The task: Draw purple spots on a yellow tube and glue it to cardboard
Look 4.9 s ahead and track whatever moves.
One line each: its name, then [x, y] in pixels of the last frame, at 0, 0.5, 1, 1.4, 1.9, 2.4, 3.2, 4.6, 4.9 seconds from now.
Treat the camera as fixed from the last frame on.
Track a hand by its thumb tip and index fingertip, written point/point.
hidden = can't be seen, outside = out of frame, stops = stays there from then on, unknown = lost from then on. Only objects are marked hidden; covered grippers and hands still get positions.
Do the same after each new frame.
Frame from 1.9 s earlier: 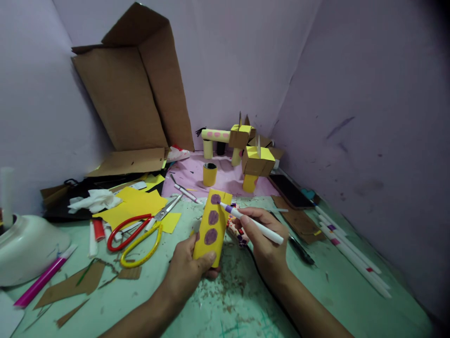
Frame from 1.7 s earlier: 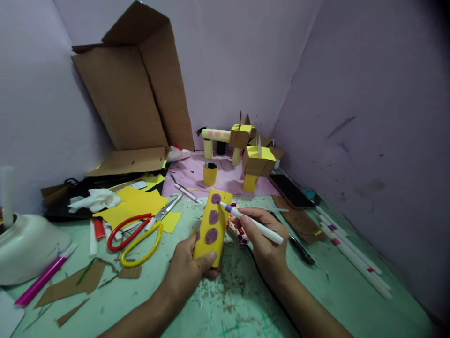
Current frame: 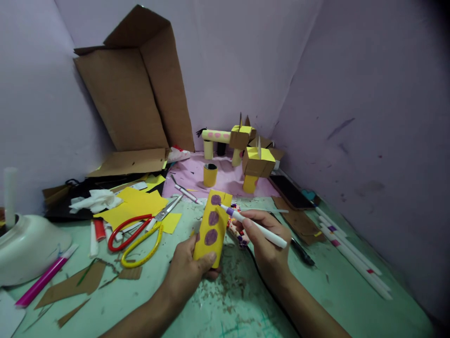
long yellow tube with purple spots: [212, 229] [213, 229] [213, 230] [214, 229] [224, 243] [221, 233] [214, 225] [186, 211] [186, 220]
white marker with purple tip: [256, 227] [258, 224] [253, 226] [265, 210] [260, 215] [258, 211] [263, 204] hidden [279, 244]
left hand: [225, 251]/[217, 244] [223, 250]/[216, 243] [224, 252]/[216, 244] [221, 252]/[218, 244] [221, 272]/[226, 261] [208, 263]/[204, 234] [188, 243]/[190, 215] [172, 221]/[170, 204] [169, 230]/[169, 214]
right hand: [244, 220]/[240, 216] [245, 217]/[242, 214] [240, 220]/[237, 217] [253, 204]/[252, 192] [242, 234]/[225, 209] [233, 234]/[232, 204] [244, 230]/[247, 198] unknown

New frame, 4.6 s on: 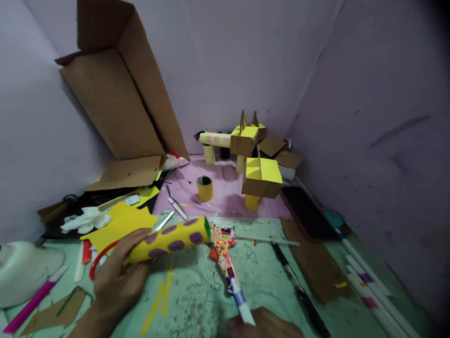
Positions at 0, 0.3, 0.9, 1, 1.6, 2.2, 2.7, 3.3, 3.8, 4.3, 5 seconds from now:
long yellow tube with purple spots: [169, 240] [169, 250] [179, 280] [178, 281] [164, 260] [168, 262] [174, 269] [172, 260] [177, 287] [180, 281] [187, 296]
white marker with purple tip: hidden [275, 307] [258, 300] [259, 299] [225, 307] [217, 308] stops
left hand: [151, 252]/[149, 235] [149, 263]/[149, 243] [147, 292]/[165, 266] [151, 301]/[172, 270] [140, 269]/[154, 251] [146, 274]/[158, 255] [152, 284]/[168, 261] [148, 277]/[161, 249] [151, 294]/[170, 272] [154, 294]/[165, 253] outside/[171, 289]

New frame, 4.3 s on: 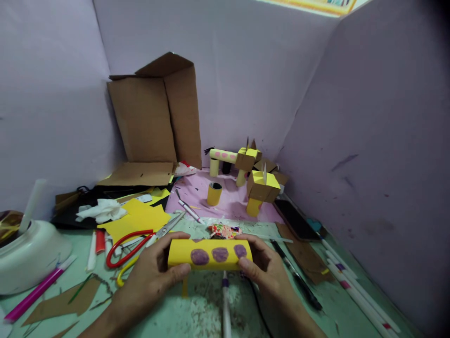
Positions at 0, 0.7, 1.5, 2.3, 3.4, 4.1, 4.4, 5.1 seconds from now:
long yellow tube with purple spots: [210, 253] [219, 263] [197, 270] [191, 264] hidden hidden hidden [185, 239]
colorful patterned hot glue gun: [225, 233] [225, 233] hidden hidden [229, 236] [232, 227] [262, 221] [258, 235]
left hand: [190, 262]/[189, 238] [202, 302]/[199, 265] [197, 309]/[211, 261] [202, 277]/[199, 262] unknown
right hand: [240, 260]/[235, 241] [249, 250]/[239, 225] [198, 290]/[190, 241] [193, 250]/[187, 222] [225, 255]/[235, 255] [234, 255]/[234, 237] [257, 245]/[250, 263] unknown

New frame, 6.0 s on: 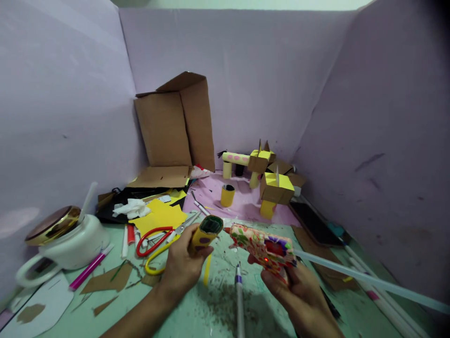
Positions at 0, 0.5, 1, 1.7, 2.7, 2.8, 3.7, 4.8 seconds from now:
colorful patterned hot glue gun: [264, 248] [262, 248] [262, 247] [260, 251] [254, 258] [254, 258] [261, 256] [264, 249]
left hand: [209, 245]/[205, 228] [204, 237]/[200, 224] [204, 238]/[202, 225] [204, 237]/[201, 223] [205, 236]/[203, 222] [205, 236]/[203, 222] [206, 239]/[205, 224] [206, 240]/[207, 227]
right hand: [261, 270]/[249, 261] [260, 269]/[249, 267] [259, 264]/[251, 263] [258, 268]/[248, 270] [254, 274]/[244, 276] [254, 275]/[244, 276] [258, 274]/[249, 278] [260, 264]/[253, 268]

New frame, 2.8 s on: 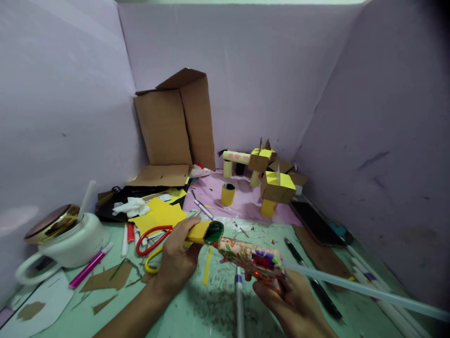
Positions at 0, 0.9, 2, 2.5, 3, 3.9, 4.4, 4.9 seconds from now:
colorful patterned hot glue gun: [253, 259] [260, 257] [263, 250] [263, 250] [262, 253] [259, 256] [257, 260] [258, 256]
right hand: [253, 276]/[243, 277] [256, 275]/[248, 279] [259, 266]/[252, 269] [259, 267]/[252, 270] [259, 269]/[251, 274] [257, 272]/[255, 284] [256, 278]/[255, 287] [258, 271]/[253, 282]

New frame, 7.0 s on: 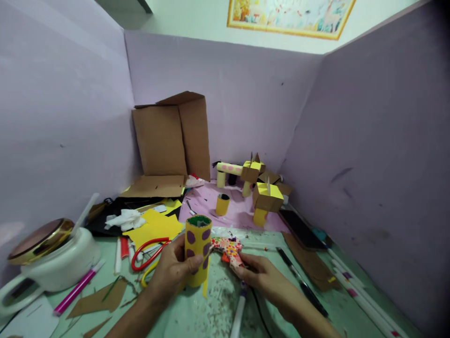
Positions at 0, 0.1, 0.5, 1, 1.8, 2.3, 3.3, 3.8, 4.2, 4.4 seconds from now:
long yellow tube with purple spots: [198, 252] [196, 252] [195, 254] [196, 251] [215, 259] [213, 250] [213, 250] [204, 247] [196, 242] [191, 243]
yellow cardboard box head with ears: [268, 197] [268, 197] [268, 197] [267, 198] [263, 260] [288, 287] stops
short yellow tube: [260, 217] [260, 217] [260, 217] [259, 215] [266, 223] [263, 224] [266, 223] [285, 217] [305, 229] [313, 233]
left hand: [204, 256]/[204, 240] [203, 256]/[204, 240] [201, 252]/[202, 238] [206, 249]/[201, 236] [234, 258]/[235, 257] [225, 245]/[225, 238] [223, 248]/[219, 237] [217, 243]/[213, 234] [209, 233]/[201, 230] [203, 229]/[187, 220]

